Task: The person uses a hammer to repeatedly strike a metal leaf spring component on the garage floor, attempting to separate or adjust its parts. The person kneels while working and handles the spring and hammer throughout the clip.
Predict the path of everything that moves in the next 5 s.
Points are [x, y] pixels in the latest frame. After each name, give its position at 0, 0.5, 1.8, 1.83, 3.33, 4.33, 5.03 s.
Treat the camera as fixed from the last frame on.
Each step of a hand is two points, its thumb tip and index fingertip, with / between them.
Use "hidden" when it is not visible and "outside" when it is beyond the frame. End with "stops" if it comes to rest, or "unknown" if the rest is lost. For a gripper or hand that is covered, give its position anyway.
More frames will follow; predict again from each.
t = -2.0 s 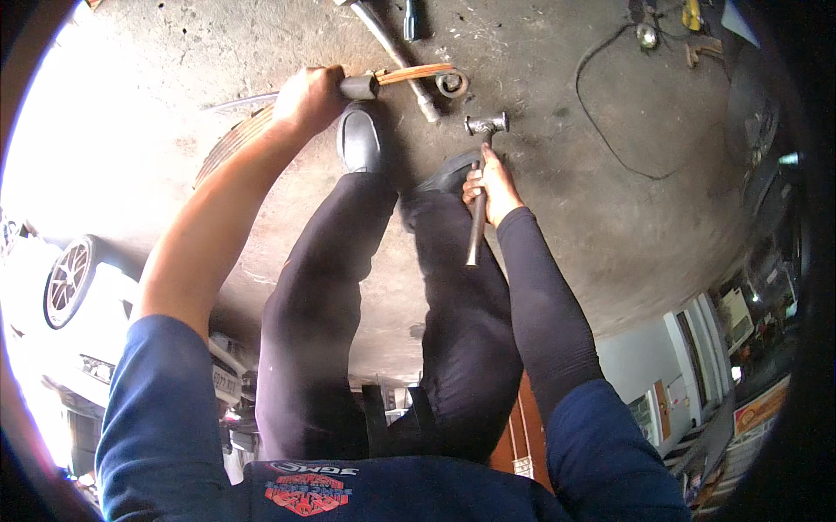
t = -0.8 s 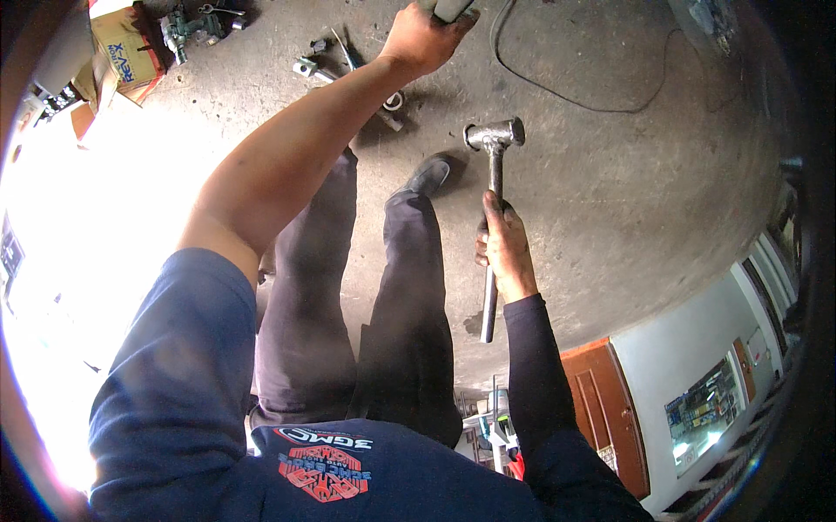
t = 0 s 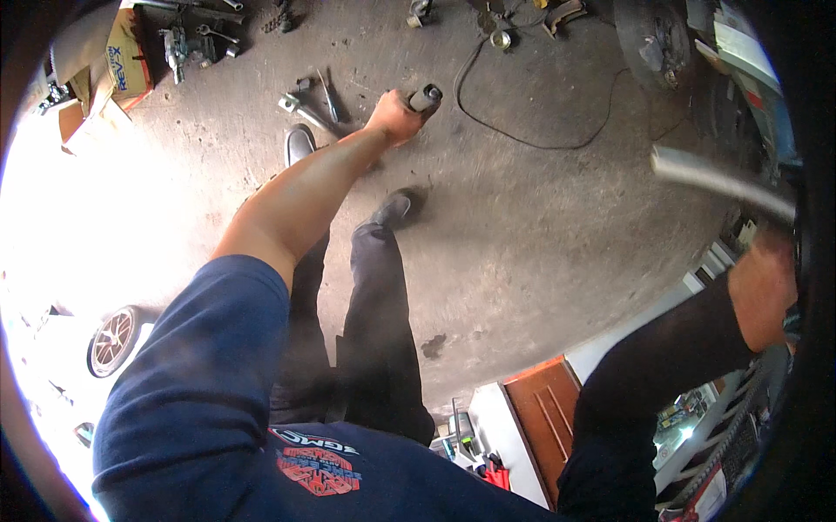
steel sledge hammer: [764, 198] [567, 158] [513, 141] [508, 143] [553, 134] [785, 309] [540, 162]
long chisel bar with black rubber grip: [405, 115] [389, 102] [371, 104] [374, 100] [389, 105] [395, 122] [376, 106]
left hand: [439, 105]/[421, 109] [425, 98]/[400, 104] [393, 108]/[378, 111] [396, 103]/[380, 108] [413, 105]/[389, 105] [419, 122]/[398, 120] [394, 109]/[374, 110]

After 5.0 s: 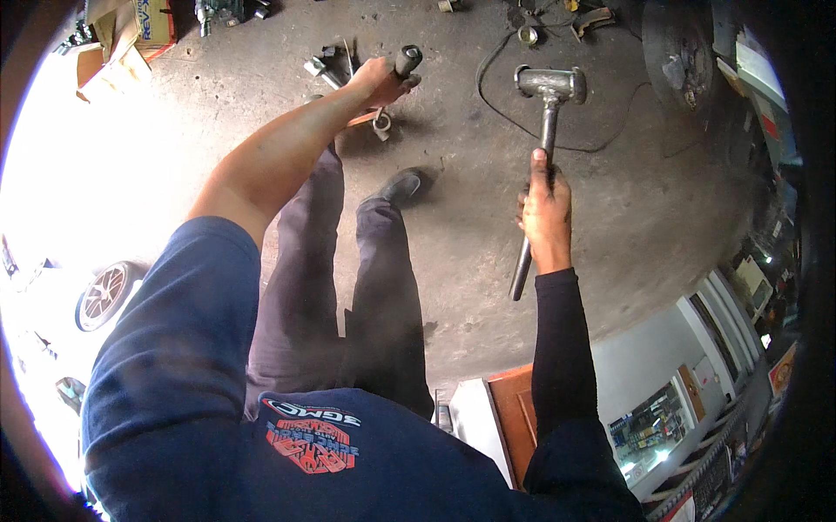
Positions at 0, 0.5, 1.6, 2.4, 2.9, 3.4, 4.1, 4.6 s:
steel sledge hammer: [546, 146] [459, 121] [549, 137] [424, 82] [377, 63] [315, 48] hidden outside
long chisel bar with black rubber grip: [396, 78] [410, 87] [394, 75] [369, 70] [363, 78] [352, 92] [347, 91] [329, 99]
left hand: [413, 83]/[393, 82] [430, 91]/[406, 91] [415, 79]/[394, 82] [384, 66]/[373, 78] [373, 89]/[369, 85] [358, 90]/[360, 88] [351, 89]/[355, 88] [338, 93]/[344, 103]
right hand: [534, 151]/[529, 187] [450, 128]/[456, 157] [536, 138]/[530, 181] [421, 82]/[435, 133] [370, 69]/[396, 101] [311, 61]/[349, 80] unknown

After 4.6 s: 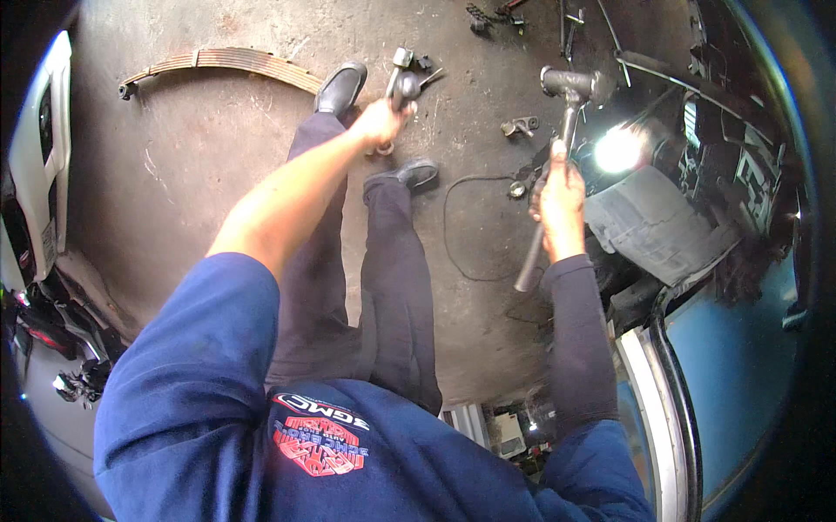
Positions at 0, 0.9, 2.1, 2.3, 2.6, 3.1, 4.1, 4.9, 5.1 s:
steel sledge hammer: [566, 144] [498, 164] [701, 193] [757, 183] [544, 130] [536, 153] hidden [520, 160] [505, 170]
long chisel bar with black rubber grip: [398, 104] [419, 99] [421, 122] [417, 117] [429, 116] [415, 107] [409, 117] [391, 101] [375, 107]
left hand: [414, 114]/[400, 118] [436, 103]/[414, 113] [428, 131]/[420, 126] [427, 126]/[418, 123] [435, 123]/[431, 120] [432, 109]/[414, 114] [418, 125]/[414, 122] [409, 107]/[394, 115] [393, 103]/[380, 113]
right hand: [556, 147]/[549, 180] [494, 175]/[491, 206] [723, 176]/[697, 175] [764, 189]/[762, 157] [554, 129]/[542, 158] [526, 162]/[528, 179] unknown

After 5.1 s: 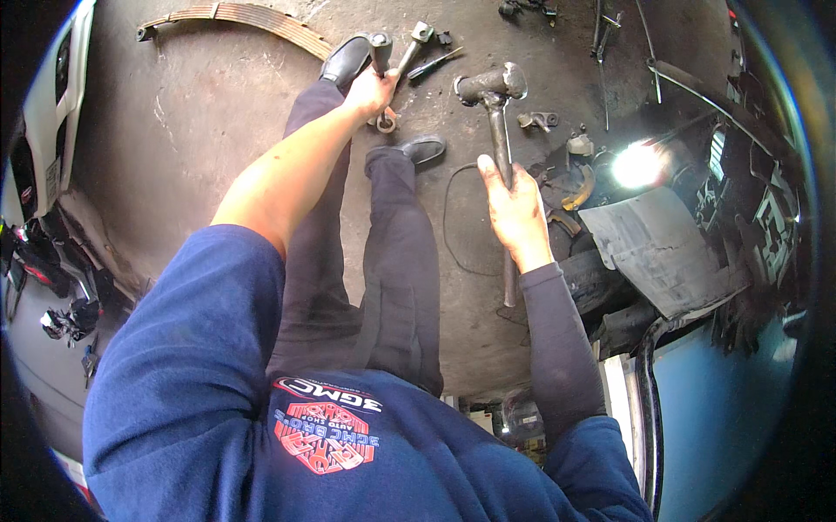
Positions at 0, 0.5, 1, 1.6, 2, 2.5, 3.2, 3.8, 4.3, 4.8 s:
steel sledge hammer: [500, 150] [494, 179] [541, 225] [544, 250] [554, 256] [643, 333] [554, 284] [420, 218] [401, 183] [402, 188]
long chisel bar with black rubber grip: [380, 73] [418, 86] [446, 100] [452, 120] [449, 131] [446, 135] [409, 108] [281, 86] [247, 73] [259, 86]
left hand: [398, 70]/[386, 80] [451, 89]/[434, 80] [468, 113]/[456, 97] [464, 132]/[469, 123] [458, 146]/[456, 134] [457, 146]/[453, 136] [433, 115]/[416, 114] [301, 75]/[289, 76] [197, 54]/[209, 36] [217, 84]/[223, 65]
right hand: [482, 160]/[498, 189] [466, 175]/[483, 202] [493, 197]/[494, 223] [491, 216]/[488, 242] [517, 228]/[494, 246] [613, 276]/[587, 267] [505, 226]/[498, 241] [417, 220]/[425, 232] [396, 211]/[400, 220] [406, 205]/[413, 210]

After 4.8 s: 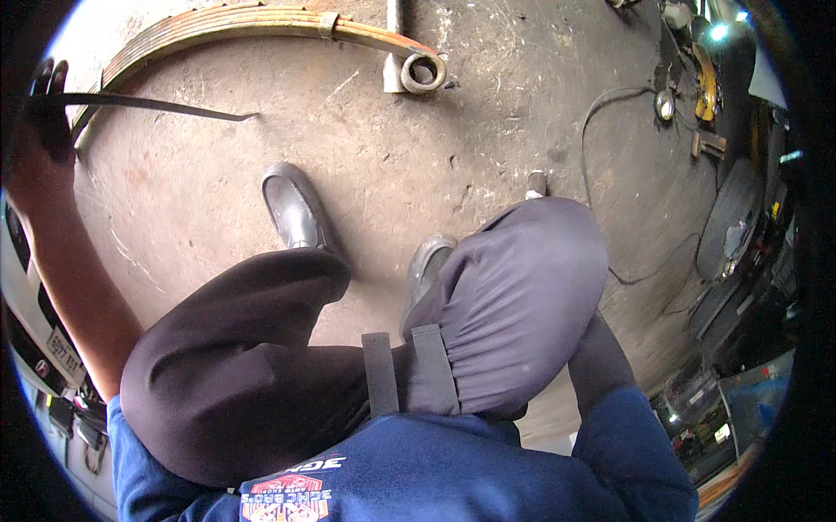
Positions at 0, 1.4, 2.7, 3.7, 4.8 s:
steel sledge hammer: [537, 185] [558, 286] [422, 499] [304, 451] [304, 451]
long chisel bar with black rubber grip: [118, 100] outside [489, 185] [130, 238] [138, 277]
silver pipe socket wrench: [395, 26] [395, 26] [395, 26] [405, 64] [386, 62]
right hand: [532, 230]/[542, 235] [512, 230]/[522, 239] [453, 365]/[439, 367] [389, 92]/[418, 98] [376, 67]/[425, 75]

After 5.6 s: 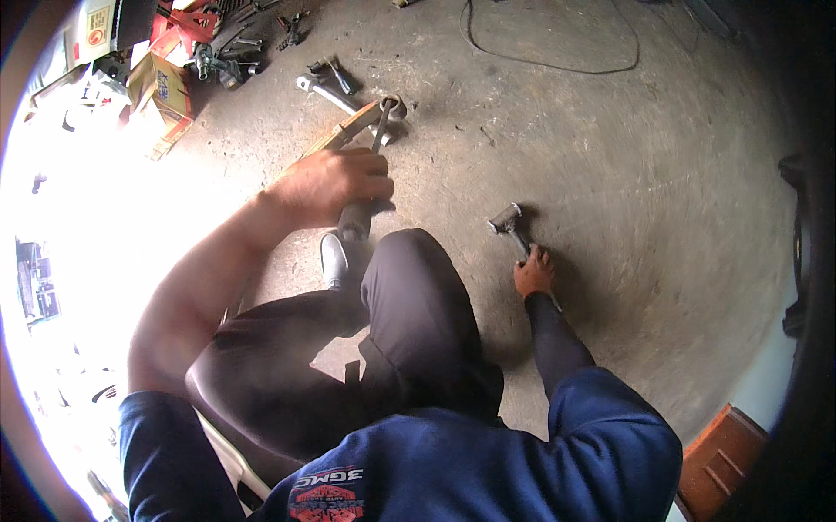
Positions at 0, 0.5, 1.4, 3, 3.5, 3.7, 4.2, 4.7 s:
steel sledge hammer: [522, 245] [518, 303] [200, 414] hidden [485, 258] [366, 275] [178, 286] hidden
long chisel bar with black rubber grip: [367, 176] [383, 141] [374, 100] [380, 62] [329, 69] [347, 83] [360, 85] [378, 65]
left hand: [383, 204]/[379, 191] [414, 147]/[401, 139] [409, 93]/[406, 76] [408, 63]/[400, 60] [358, 57]/[356, 60] [381, 77]/[375, 75] [387, 80]/[384, 70] [403, 63]/[394, 59]
right hand: [519, 262]/[536, 247] [519, 241]/[529, 246] [444, 205]/[486, 223] unknown

